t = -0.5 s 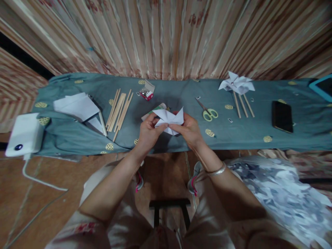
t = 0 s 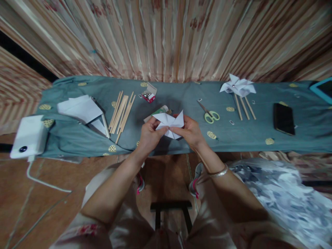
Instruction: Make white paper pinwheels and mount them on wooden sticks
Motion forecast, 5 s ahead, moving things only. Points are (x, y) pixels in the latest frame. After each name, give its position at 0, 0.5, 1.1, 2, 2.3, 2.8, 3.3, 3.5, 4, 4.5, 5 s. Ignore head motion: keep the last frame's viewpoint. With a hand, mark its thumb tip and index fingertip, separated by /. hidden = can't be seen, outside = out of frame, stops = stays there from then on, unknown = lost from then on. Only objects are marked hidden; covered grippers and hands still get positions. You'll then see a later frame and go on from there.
white paper pinwheel: (170, 124) (161, 118) (133, 105) (128, 104) (129, 104) (131, 105) (134, 105) (135, 105) (136, 104) (135, 105) (142, 106)
left hand: (171, 128)/(167, 118) (159, 121)/(155, 112) (134, 107)/(128, 98) (128, 106)/(123, 98) (129, 107)/(124, 99) (130, 107)/(126, 98) (133, 106)/(128, 98) (134, 107)/(129, 98) (135, 107)/(129, 97) (135, 107)/(129, 98) (142, 108)/(136, 98)
right hand: (169, 128)/(173, 118) (178, 113)/(178, 112) (149, 92)/(147, 93) (146, 93)/(146, 94) (146, 93)/(146, 94) (146, 92)/(145, 93) (145, 91)/(144, 94) (145, 92)/(145, 95) (145, 93)/(144, 95) (143, 92)/(143, 96) (166, 105)/(164, 107)

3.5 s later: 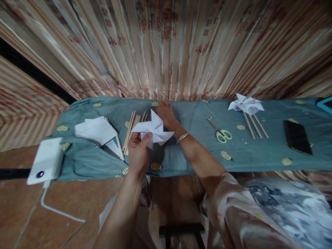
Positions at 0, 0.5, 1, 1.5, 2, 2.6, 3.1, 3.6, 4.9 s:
white paper pinwheel: (154, 130) (154, 129) (154, 130) (160, 131) (174, 133) (178, 134) (176, 133) (179, 136) (191, 141)
silver thumbtack: hidden hidden hidden (179, 125) (187, 138) (190, 142) (192, 141) (195, 144) (193, 146)
left hand: (154, 132)/(147, 122) (155, 132)/(148, 122) (154, 132)/(148, 123) (161, 133)/(154, 123) (174, 135)/(168, 127) (178, 137)/(173, 131) (177, 136)/(171, 127) (181, 138)/(175, 130) (195, 146)/(188, 136)
right hand: (157, 111)/(156, 113) (157, 112)/(155, 114) (155, 111)/(155, 114) (179, 125)/(177, 126) (187, 139)/(183, 139) (193, 144)/(187, 144) (194, 143)/(191, 141) (198, 144)/(196, 145) (194, 147)/(194, 149)

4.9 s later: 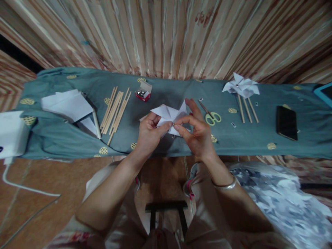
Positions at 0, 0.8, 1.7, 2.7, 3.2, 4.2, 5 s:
left hand: (175, 124)/(169, 113) (175, 125)/(171, 114) (178, 125)/(172, 116) (178, 124)/(173, 122) (177, 124)/(173, 121) (176, 123)/(173, 121) (179, 126)/(173, 124)
right hand: (175, 126)/(175, 127) (176, 127)/(176, 127) (175, 125)/(177, 120) (174, 123)/(180, 113) (175, 123)/(181, 114) (175, 123)/(181, 116) (175, 123)/(179, 117)

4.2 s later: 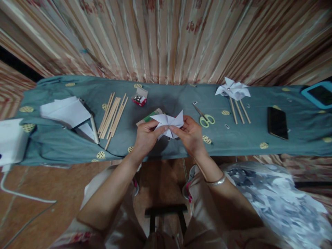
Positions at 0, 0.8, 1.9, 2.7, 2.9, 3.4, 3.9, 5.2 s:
white paper pinwheel: (169, 124) (169, 125) (162, 127) (170, 123) (172, 123) (177, 123) (182, 137) (170, 149)
wooden stick: (120, 116) (120, 116) (120, 116) (119, 115) (119, 115) (122, 114) (154, 147) (166, 159)
silver thumbtack: (169, 127) (169, 128) (162, 129) (170, 123) (172, 124) (178, 124) (183, 138) hidden
left hand: (170, 127)/(168, 125) (173, 129)/(168, 128) (164, 131)/(162, 127) (119, 119)/(119, 116) (119, 118)/(118, 116) (120, 118)/(121, 115) (159, 150)/(155, 148) (167, 163)/(168, 164)
right hand: (169, 127)/(175, 120) (169, 127)/(174, 121) (162, 130)/(163, 126) (171, 124)/(171, 121) (172, 125)/(173, 121) (178, 126)/(179, 122) (186, 141)/(184, 135) (177, 148)/(174, 150)

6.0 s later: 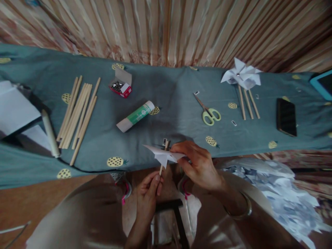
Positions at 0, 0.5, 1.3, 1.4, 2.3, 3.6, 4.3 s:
white paper pinwheel: (165, 156) (165, 153) (164, 153) (165, 152) (165, 146) (162, 141) (161, 142)
wooden stick: (161, 169) (162, 170) (161, 171) (162, 171) (162, 178) (170, 185) (169, 182)
left hand: (162, 174)/(162, 174) (161, 175)/(161, 174) (162, 174)/(162, 175) (162, 174)/(162, 174) (165, 179)/(165, 180) (175, 186)/(171, 178) (173, 184)/(172, 177)
right hand: (179, 154)/(170, 154) (178, 151)/(169, 151) (178, 151)/(169, 150) (178, 151)/(169, 150) (167, 146)/(169, 146) (164, 143)/(168, 139) (162, 143)/(168, 142)

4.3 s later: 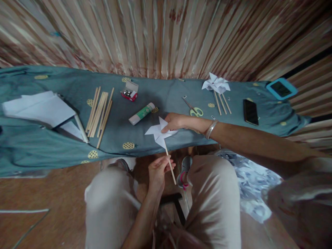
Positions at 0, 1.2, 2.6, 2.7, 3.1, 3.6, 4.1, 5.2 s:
white paper pinwheel: (161, 132) (162, 126) (160, 106) (160, 106) (165, 107) (174, 100) (176, 101) (179, 102)
wooden stick: (169, 158) (166, 158) (167, 133) (166, 133) (162, 137) (167, 128) stops
silver thumbtack: hidden (162, 126) (160, 106) (160, 106) (166, 107) (174, 100) (176, 101) (179, 102)
left hand: (172, 157)/(170, 157) (171, 157)/(167, 155) (163, 118)/(159, 126) (163, 118)/(158, 127) (167, 121)/(163, 125) (172, 133)/(167, 132) stops
right hand: (161, 133)/(166, 133) (173, 108)/(172, 118) (164, 129)/(164, 130) (164, 130)/(164, 130) (161, 130)/(164, 132) (167, 123)/(167, 125) (189, 105)/(187, 105) (194, 102)/(192, 103)

